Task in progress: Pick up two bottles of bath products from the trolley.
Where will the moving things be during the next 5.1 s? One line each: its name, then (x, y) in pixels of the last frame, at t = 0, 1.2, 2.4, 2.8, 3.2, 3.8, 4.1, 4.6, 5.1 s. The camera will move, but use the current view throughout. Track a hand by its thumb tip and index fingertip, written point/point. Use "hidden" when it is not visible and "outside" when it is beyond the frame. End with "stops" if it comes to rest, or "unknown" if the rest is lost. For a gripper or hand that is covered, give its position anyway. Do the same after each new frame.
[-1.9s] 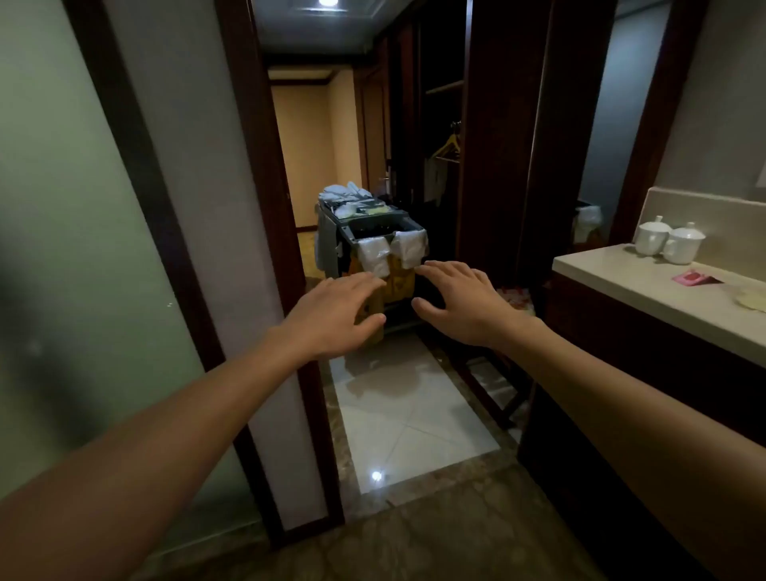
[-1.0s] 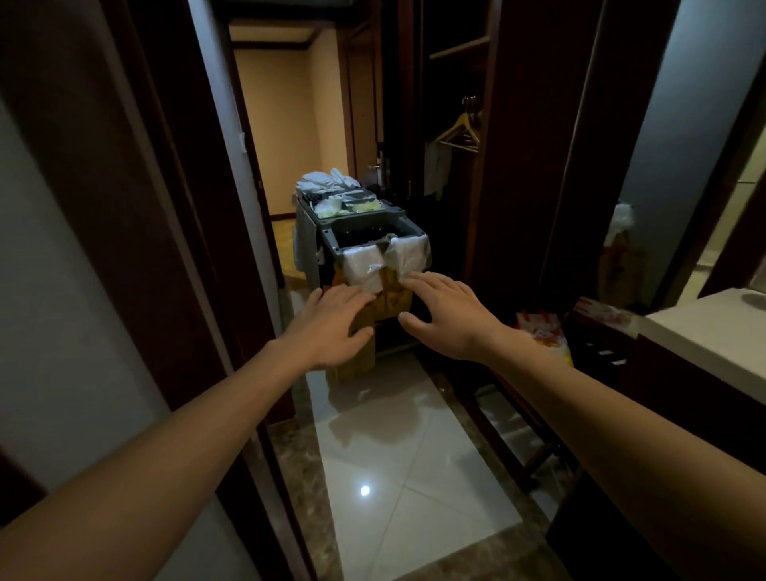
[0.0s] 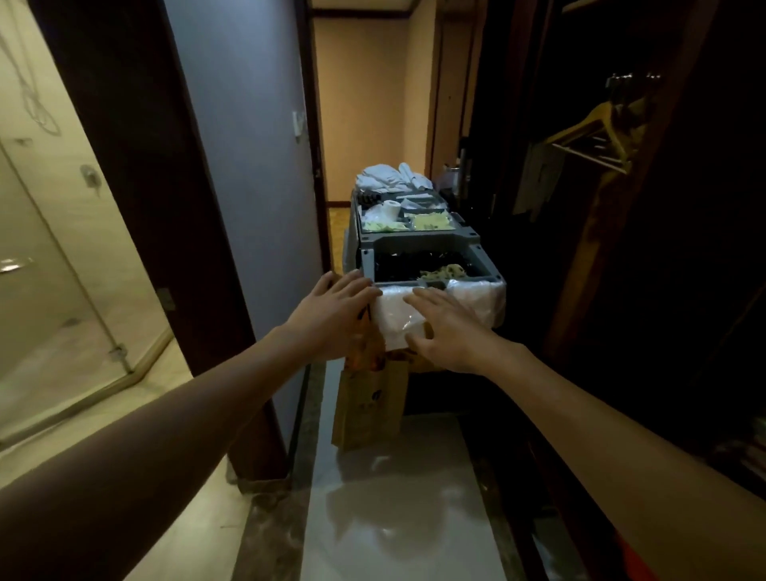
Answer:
left hand: (376, 320)/(383, 279) (346, 190)/(348, 179) (360, 189)/(364, 185) (363, 192)/(367, 189) (370, 195)/(373, 195) (378, 202)/(378, 205) (378, 204)/(381, 206) (379, 205)/(379, 207) (375, 195)/(379, 194)
right hand: (397, 329)/(401, 285) (352, 191)/(355, 180) (366, 193)/(372, 190) (367, 195)/(368, 195) (374, 198)/(375, 198) (378, 201)/(377, 201) (375, 200)/(378, 201) (377, 201)/(379, 201) (375, 191)/(379, 194)

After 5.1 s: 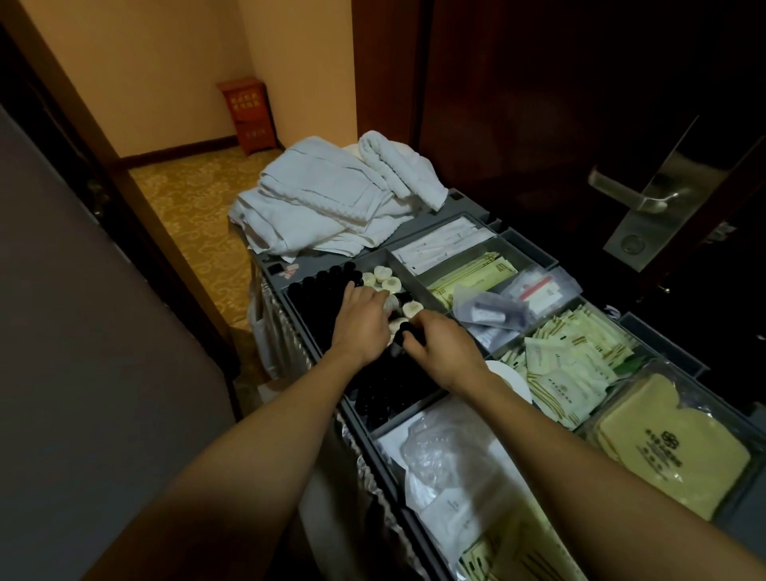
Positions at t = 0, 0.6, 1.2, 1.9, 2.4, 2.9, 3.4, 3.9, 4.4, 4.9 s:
small dark bottle with beige label: (390, 304) (421, 301) (517, 337) (654, 480) outside outside outside hidden hidden hidden
small dark bottle with white label: (409, 333) (489, 327) (575, 362) (713, 494) outside outside outside hidden hidden hidden
left hand: (383, 313)/(388, 297) (419, 317)/(415, 301) (541, 358)/(522, 301) (650, 483)/(663, 444) outside outside unknown
right hand: (404, 331)/(416, 332) (479, 319)/(488, 323) (589, 331)/(581, 342) (730, 473)/(696, 475) outside outside outside unknown

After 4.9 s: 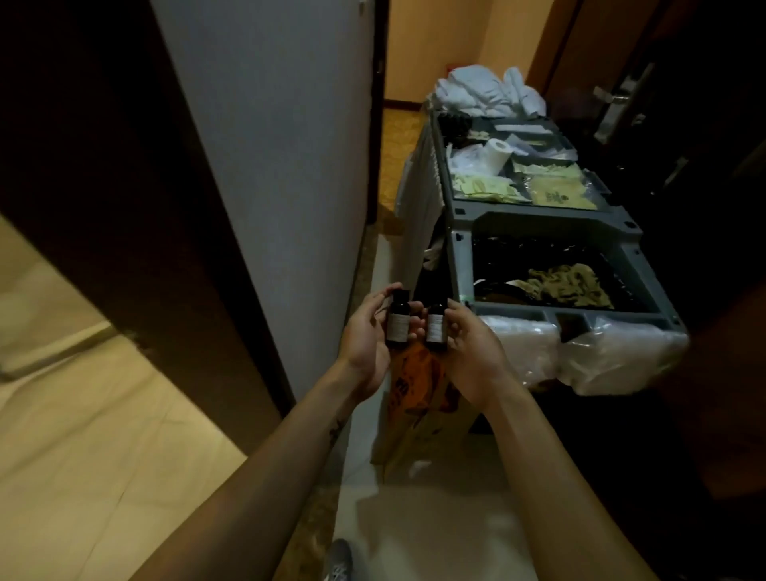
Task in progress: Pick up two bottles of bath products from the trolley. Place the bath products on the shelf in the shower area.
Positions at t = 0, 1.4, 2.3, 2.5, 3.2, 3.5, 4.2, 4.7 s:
small dark bottle with beige label: (397, 320) outside outside outside outside outside outside outside
small dark bottle with white label: (436, 322) outside outside outside outside outside outside outside
left hand: (384, 297)/(401, 294) outside outside outside outside outside outside outside
right hand: (442, 313)/(422, 307) outside outside outside outside outside outside outside

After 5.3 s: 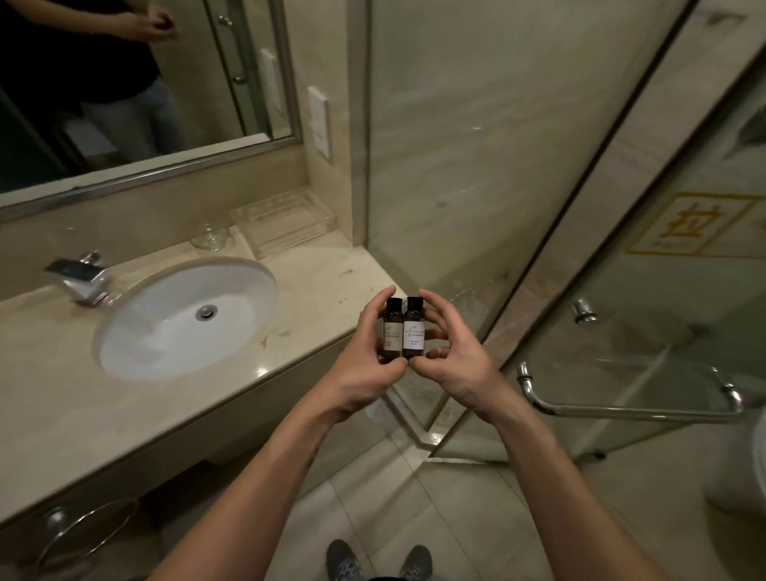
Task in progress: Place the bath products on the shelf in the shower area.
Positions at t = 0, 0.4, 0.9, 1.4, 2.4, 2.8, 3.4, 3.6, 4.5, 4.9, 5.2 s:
small dark bottle with beige label: (393, 328) (452, 326) (472, 314) (492, 306) (566, 442) (649, 549) outside outside outside (696, 402) (694, 313)
small dark bottle with white label: (413, 328) (473, 328) (491, 318) (511, 313) (590, 462) (683, 578) outside outside outside (732, 421) (728, 333)
glass shower door with chrome handle: (646, 335) (646, 335) (646, 335) (704, 301) outside outside outside outside outside stops
left hand: (407, 362)/(403, 292) (470, 347)/(459, 292) (488, 333)/(482, 280) (502, 331)/(510, 279) (578, 481)/(607, 416) outside/(696, 516) outside outside outside (688, 420)/(724, 376) (696, 336)/(721, 290)
right hand: (412, 363)/(418, 298) (466, 364)/(482, 296) (497, 344)/(528, 298) (501, 337)/(548, 306) (575, 497)/(645, 472) outside/(744, 571) outside outside outside (732, 412)/(753, 395) (727, 333)/(747, 317)

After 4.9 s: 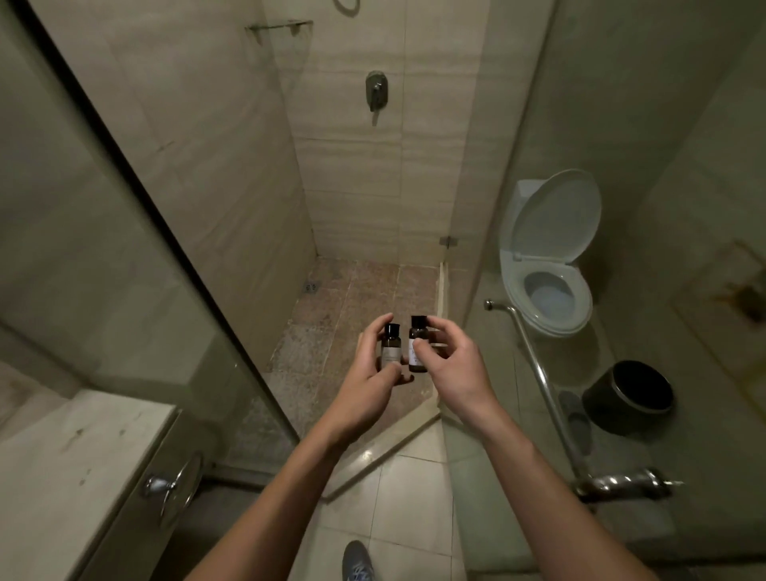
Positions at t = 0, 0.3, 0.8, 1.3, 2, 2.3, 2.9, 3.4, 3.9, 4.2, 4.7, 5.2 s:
small dark bottle with beige label: (390, 349) (356, 273) (369, 205) (367, 148) (305, 83) (291, 58) (292, 16) outside outside stops
small dark bottle with white label: (418, 344) (387, 271) (390, 199) (386, 148) (320, 86) (307, 60) (303, 20) (292, 7) (281, 0) (280, 1) stops
left hand: (394, 367)/(393, 315) (369, 293)/(361, 246) (378, 219)/(370, 185) (372, 166)/(368, 133) (310, 100)/(307, 71) (297, 77)/(293, 46) (298, 37)/(290, 6) (281, 15)/outside (271, 15)/outside (272, 15)/outside (270, 17)/outside (273, 17)/outside
right hand: (414, 338)/(416, 315) (387, 275)/(391, 254) (390, 203)/(398, 187) (386, 161)/(388, 131) (322, 103)/(322, 75) (308, 77)/(309, 47) (304, 34)/(302, 7) (293, 20)/outside (284, 13)/outside (283, 15)/outside (281, 19)/outside (280, 20)/outside

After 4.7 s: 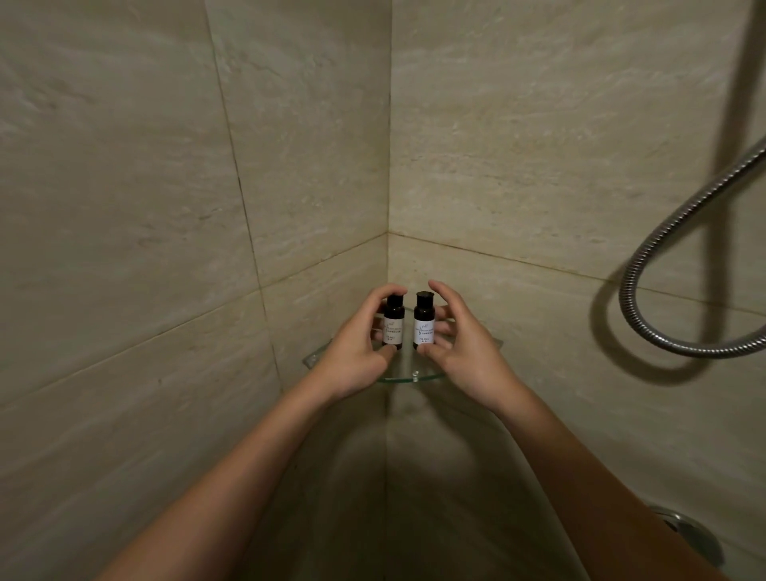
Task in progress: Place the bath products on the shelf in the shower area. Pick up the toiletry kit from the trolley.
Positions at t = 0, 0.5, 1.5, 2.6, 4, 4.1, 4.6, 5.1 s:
left hand: (390, 347)/(406, 296) (398, 347)/(392, 281) (396, 345)/(394, 290) (357, 381)/(351, 333) unknown
right hand: (420, 350)/(429, 285) (416, 353)/(428, 293) (420, 347)/(428, 301) (413, 378)/(426, 329) unknown

